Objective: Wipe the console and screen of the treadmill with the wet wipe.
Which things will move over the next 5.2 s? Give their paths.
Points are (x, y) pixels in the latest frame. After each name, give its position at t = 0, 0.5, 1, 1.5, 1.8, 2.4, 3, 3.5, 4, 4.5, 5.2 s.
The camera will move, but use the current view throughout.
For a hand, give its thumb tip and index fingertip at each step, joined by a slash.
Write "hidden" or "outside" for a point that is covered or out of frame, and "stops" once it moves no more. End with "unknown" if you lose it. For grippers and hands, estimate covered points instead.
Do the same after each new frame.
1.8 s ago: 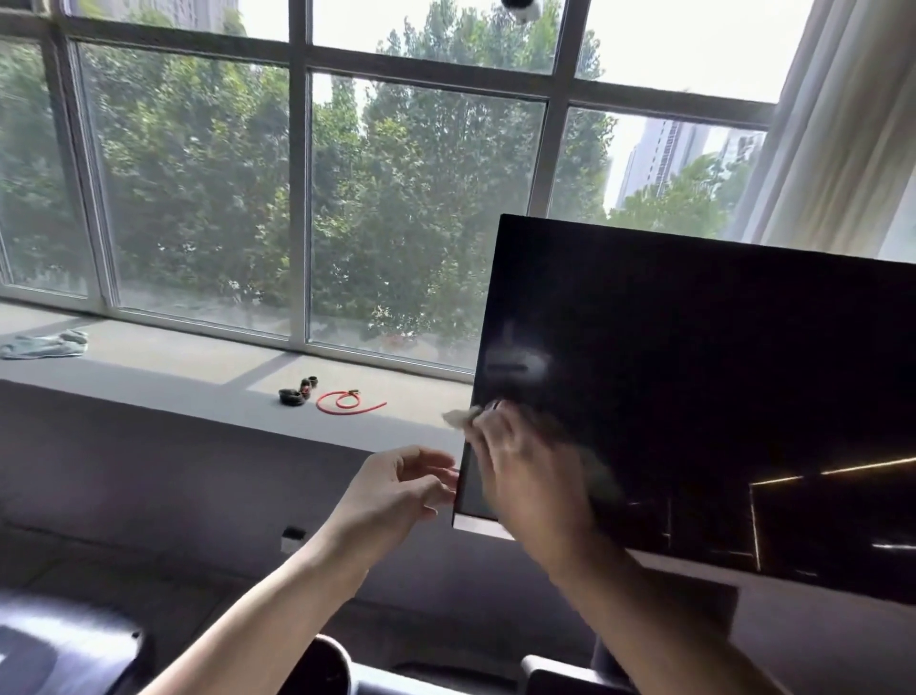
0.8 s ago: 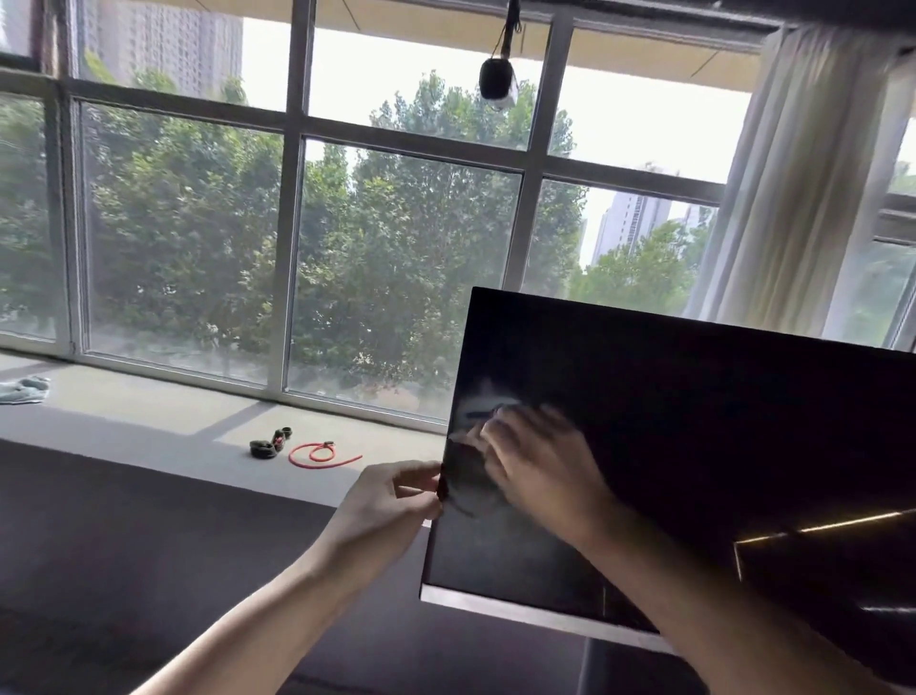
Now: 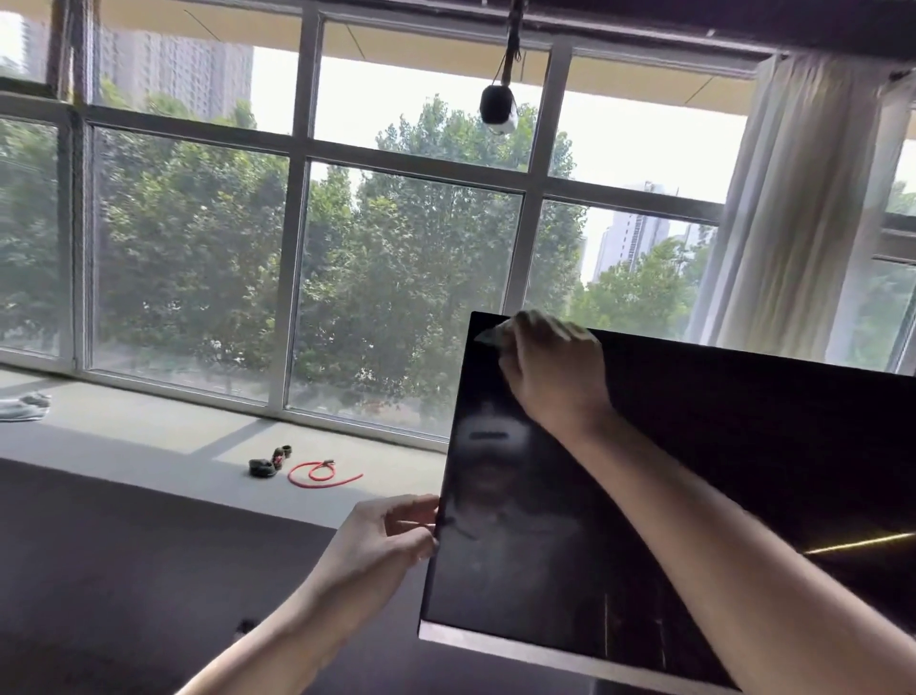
white wet wipe: (494, 337) (510, 417) (555, 418) (582, 421) (491, 573) (569, 488) (515, 573) (526, 611) (565, 588) (635, 455) (591, 473)
left hand: (432, 548)/(483, 510) (434, 554)/(480, 511) (441, 547)/(475, 518) (440, 555)/(460, 503) (435, 554)/(460, 510) (446, 555)/(455, 502) (427, 551)/(461, 510) (433, 548)/(463, 513) (467, 486)/(458, 417) (556, 362)/(539, 317) (546, 364)/(541, 322)
right hand: (511, 336)/(516, 338) (525, 424)/(530, 430) (577, 418)/(577, 422) (601, 417)/(600, 424) (507, 558)/(516, 581) (592, 486)/(596, 498) (544, 552)/(543, 559) (547, 600)/(546, 625) (586, 579)/(584, 603) (660, 461)/(648, 472) (619, 459)/(604, 479)

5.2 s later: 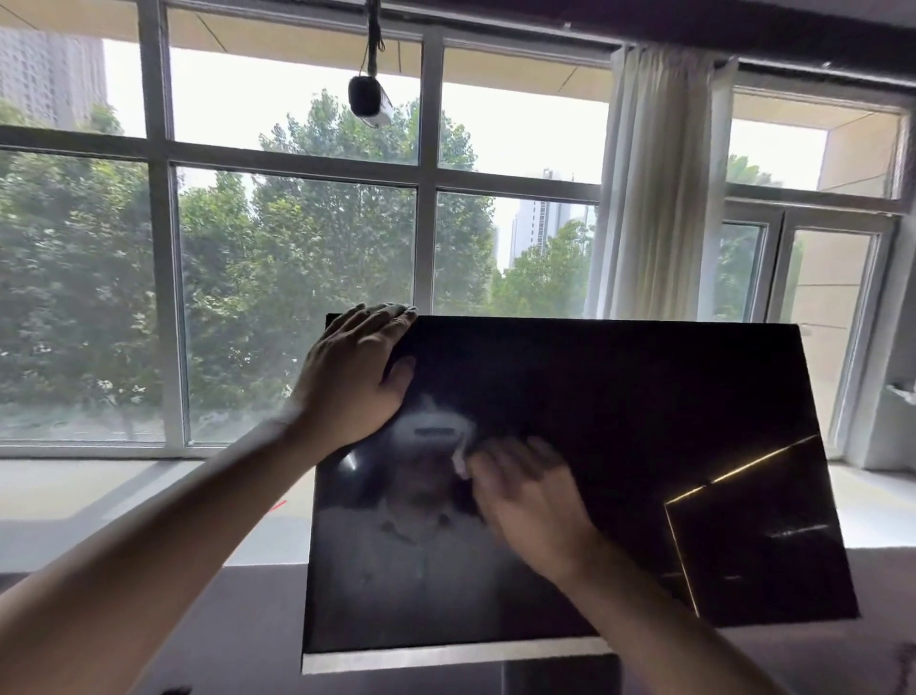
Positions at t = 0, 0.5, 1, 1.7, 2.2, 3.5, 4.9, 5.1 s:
white wet wipe: (462, 461) (526, 334) (530, 338) (566, 402) (515, 519) (548, 615) (586, 381) (544, 429)
left hand: (408, 359)/(405, 316) (411, 359)/(407, 317) (430, 359)/(420, 310) (465, 416)/(450, 355) (484, 622)/(456, 676) (522, 640)/(480, 668) (514, 353)/(503, 319) (511, 354)/(504, 320)
right hand: (484, 443)/(478, 464) (544, 338)/(533, 346) (550, 349)/(538, 351) (588, 420)/(580, 412) (547, 550)/(538, 531) (584, 630)/(561, 610) (610, 382)/(599, 384) (564, 436)/(554, 428)

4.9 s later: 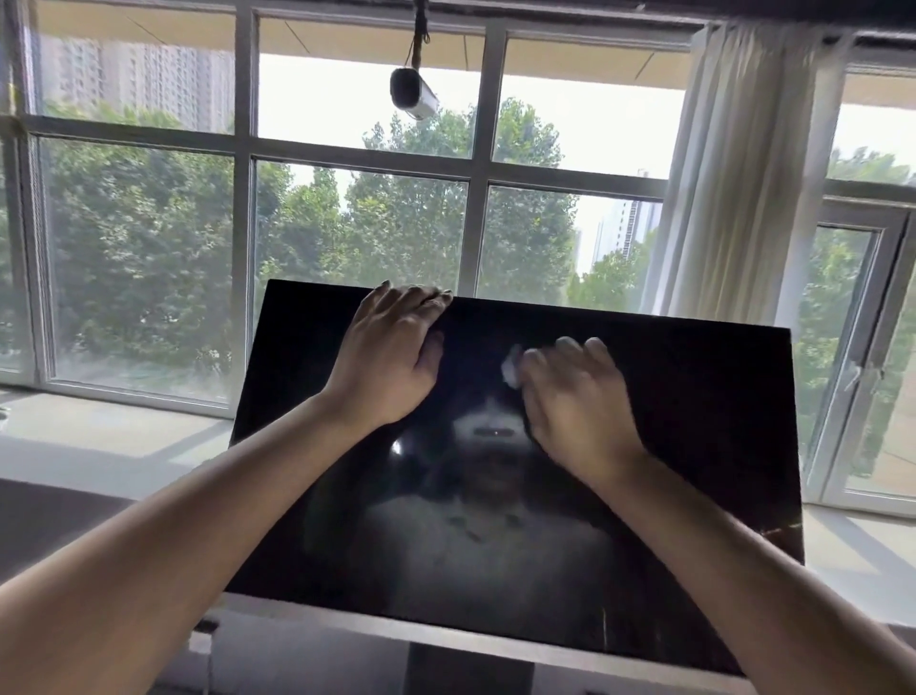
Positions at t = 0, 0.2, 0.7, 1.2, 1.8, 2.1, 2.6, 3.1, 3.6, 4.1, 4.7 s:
white wet wipe: (512, 368) (461, 413) (456, 393) (541, 301) (526, 412) (586, 384) (578, 429) (563, 491) (515, 605) (551, 635) (646, 489)
left hand: (435, 332)/(440, 298) (433, 332)/(441, 299) (433, 333)/(441, 300) (445, 334)/(441, 299) (495, 354)/(460, 287) (471, 441)/(460, 384) (465, 645)/(422, 608) (454, 622)/(426, 605) (450, 627)/(407, 623) (462, 618)/(422, 617) (566, 367)/(547, 316)
right hand: (539, 372)/(525, 373) (484, 424)/(470, 414) (490, 406)/(472, 394) (557, 297)/(551, 308) (556, 431)/(538, 422) (618, 409)/(594, 397) (604, 443)/(589, 437) (588, 513)/(575, 506) (531, 611)/(530, 613) (569, 649)/(569, 645) (678, 514)/(661, 491)

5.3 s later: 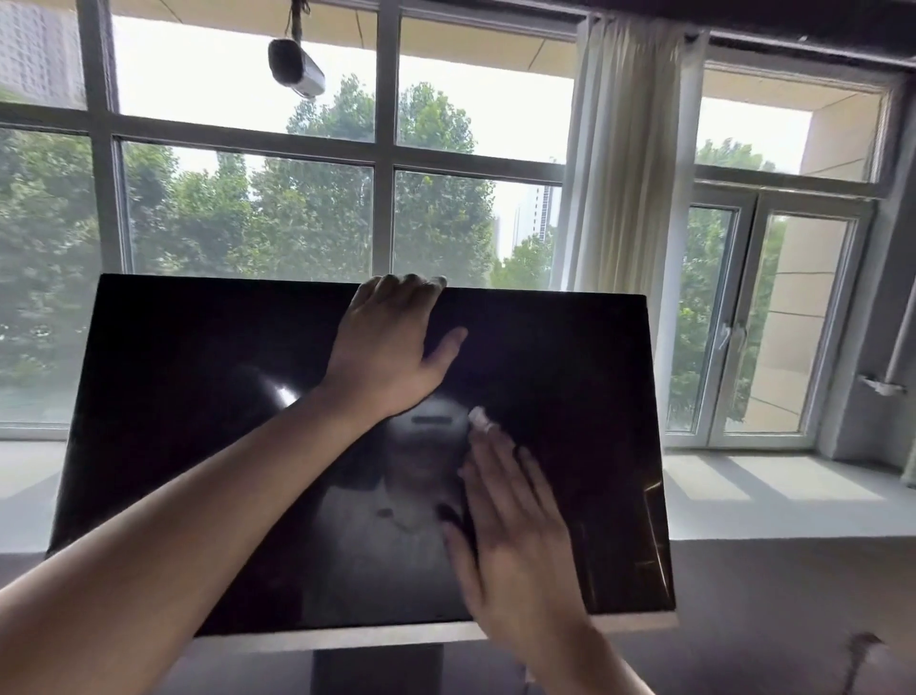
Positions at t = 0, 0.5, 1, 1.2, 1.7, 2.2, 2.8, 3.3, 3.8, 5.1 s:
white wet wipe: (481, 421) (439, 443) (491, 347) (493, 330) (487, 294) (548, 291) (494, 356) (443, 406) (620, 401) (515, 557)
left hand: (457, 330)/(429, 289) (436, 320)/(432, 284) (424, 311)/(435, 281) (424, 310)/(435, 282) (428, 311)/(435, 283) (428, 314)/(434, 286) (436, 322)/(433, 287) (437, 322)/(433, 284) (443, 322)/(435, 283) (443, 330)/(433, 285)
right hand: (453, 511)/(475, 456) (436, 536)/(439, 469) (461, 446)/(490, 374) (428, 433)/(477, 363) (458, 381)/(491, 316) (508, 375)/(541, 312) (464, 458)/(486, 383) (407, 510)/(433, 437) (547, 450)/(589, 416) (518, 549)/(522, 551)

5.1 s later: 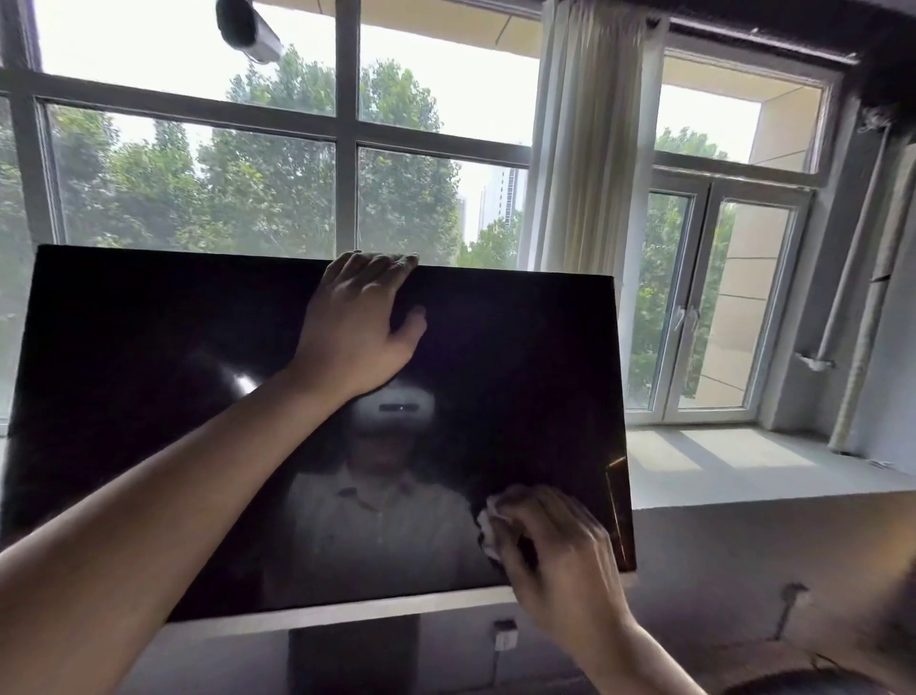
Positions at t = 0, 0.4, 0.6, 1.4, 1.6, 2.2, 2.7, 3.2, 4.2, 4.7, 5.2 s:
white wet wipe: (491, 527) (519, 444) (510, 549) (571, 433) (577, 552) (594, 532) (548, 431) (570, 472) (615, 299) (626, 473) (608, 612)
left hand: (416, 307)/(404, 262) (492, 320)/(454, 263) (493, 327)/(453, 266) (491, 324)/(451, 263) (490, 326)/(450, 268) (490, 326)/(449, 265) (492, 327)/(452, 264) (492, 331)/(455, 266) (491, 332)/(454, 265) (497, 326)/(463, 252) (420, 579)/(414, 595)
right hand: (494, 519)/(497, 521) (529, 435)/(541, 441) (518, 547)/(526, 542) (582, 418)/(596, 427) (586, 549)/(602, 550) (601, 519)/(608, 526) (558, 409)/(572, 425) (579, 458)/(581, 475) (606, 293)/(603, 306) (619, 460)/(638, 515) (630, 553)/(607, 599)

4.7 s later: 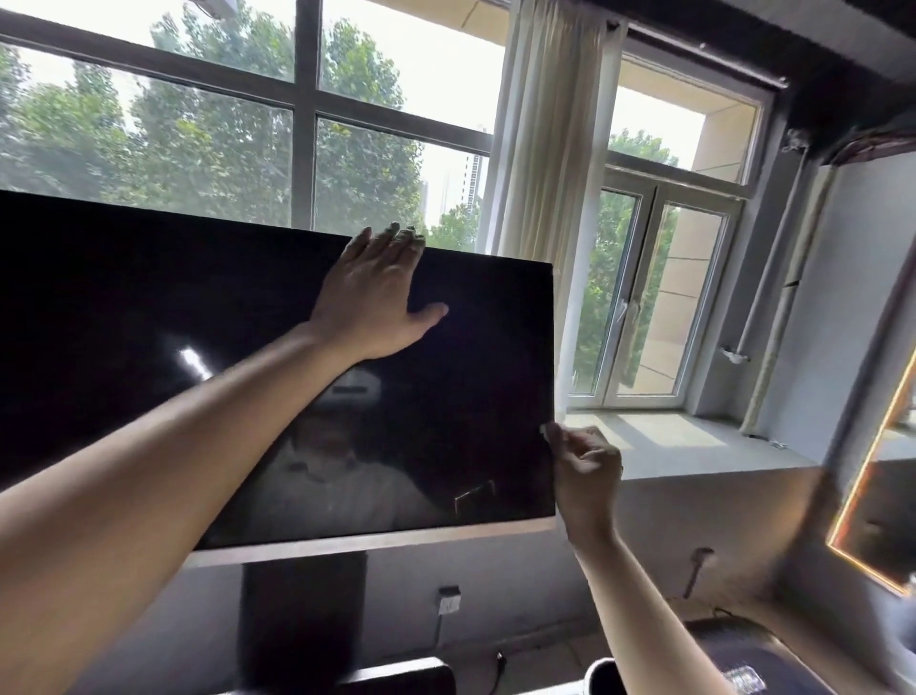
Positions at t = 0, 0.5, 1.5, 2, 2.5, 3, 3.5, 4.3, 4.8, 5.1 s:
white wet wipe: (552, 434) (531, 551) (512, 542) (513, 525) (463, 534) (389, 546) (240, 566) (86, 585) outside outside
left hand: (445, 302)/(417, 232) (367, 512)/(361, 527) (266, 553)/(294, 577) (260, 545)/(285, 574) (219, 547)/(244, 574) (118, 558)/(141, 582) (55, 568)/(72, 590) (8, 575)/(27, 592) outside outside
right hand: (548, 424)/(559, 469) (552, 502)/(530, 540) (524, 518)/(528, 521) (513, 509)/(523, 525) (460, 525)/(456, 536) (395, 535)/(390, 541) (259, 550)/(245, 564) (114, 566)/(94, 578) outside outside

